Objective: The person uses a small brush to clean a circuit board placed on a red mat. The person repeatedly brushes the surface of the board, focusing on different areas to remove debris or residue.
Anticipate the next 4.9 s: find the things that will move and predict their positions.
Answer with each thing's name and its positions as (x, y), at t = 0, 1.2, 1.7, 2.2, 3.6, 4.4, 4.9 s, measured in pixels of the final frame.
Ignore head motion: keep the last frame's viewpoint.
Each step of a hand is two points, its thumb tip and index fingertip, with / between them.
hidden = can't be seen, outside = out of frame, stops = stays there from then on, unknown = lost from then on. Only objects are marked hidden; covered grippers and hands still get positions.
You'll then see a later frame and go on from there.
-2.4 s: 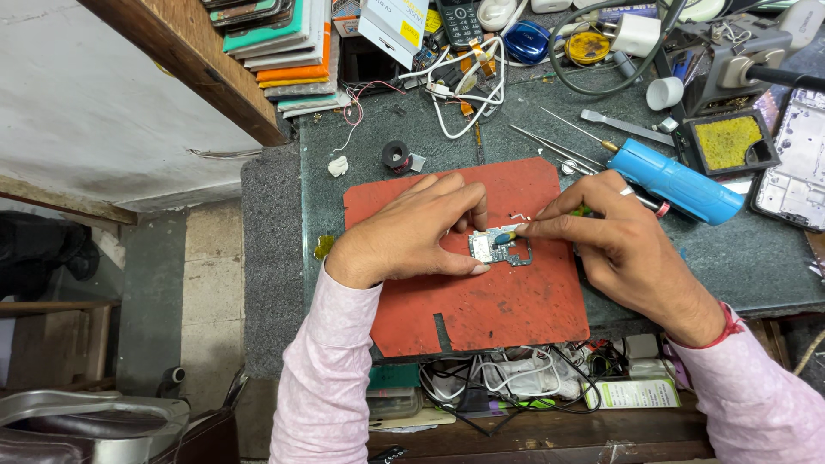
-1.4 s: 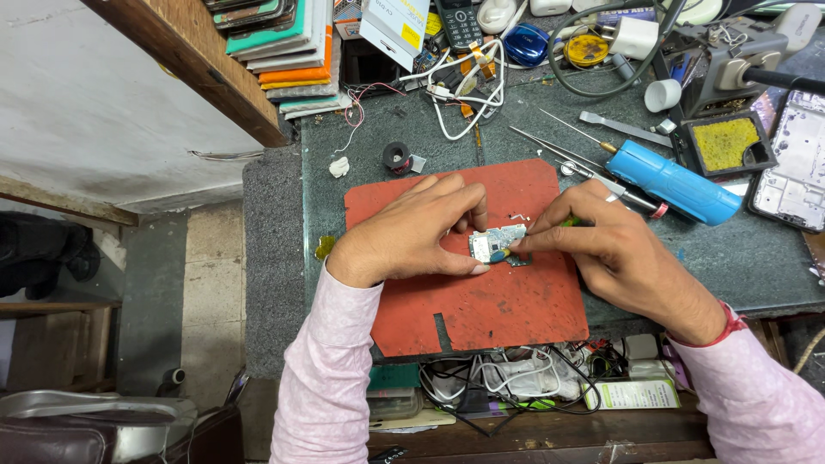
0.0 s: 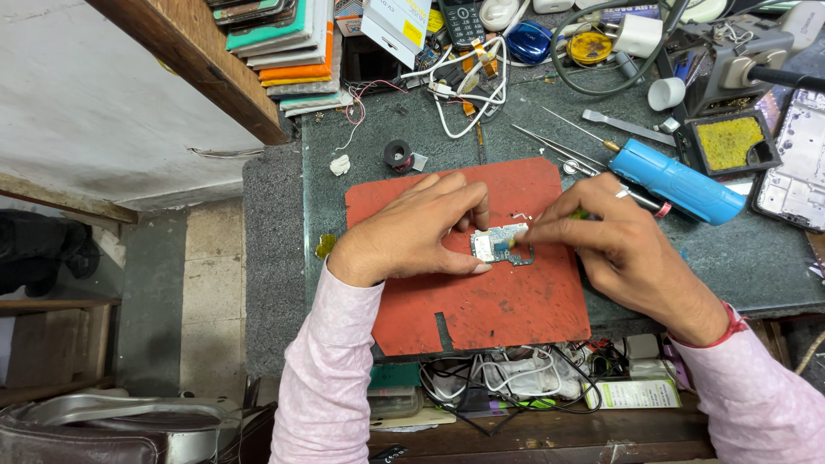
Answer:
right hand: (579, 239)/(530, 233) (570, 241)/(521, 235) (578, 236)/(527, 226) (585, 233)/(534, 220) (569, 243)/(525, 237) (564, 241)/(524, 236) (551, 253)/(515, 247)

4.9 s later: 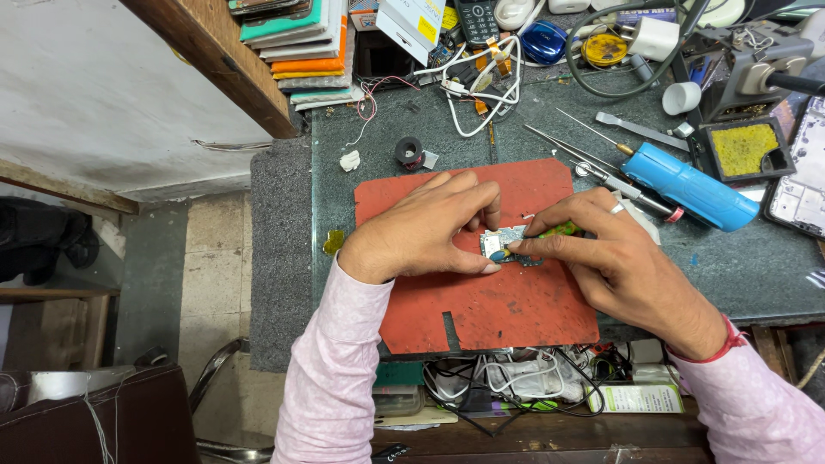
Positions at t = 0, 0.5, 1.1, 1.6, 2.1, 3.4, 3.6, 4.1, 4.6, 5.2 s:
small green brush with blue head: (538, 238) (540, 233) (542, 233) (543, 229) (550, 224) (554, 218) (544, 231) stops
right hand: (561, 255)/(525, 248) (571, 247)/(528, 237) (573, 250)/(523, 237) (570, 241)/(530, 233) (580, 236)/(540, 228) (584, 233)/(541, 223) (582, 246)/(535, 237) (580, 245)/(535, 240) (582, 239)/(537, 228) (571, 245)/(530, 230)

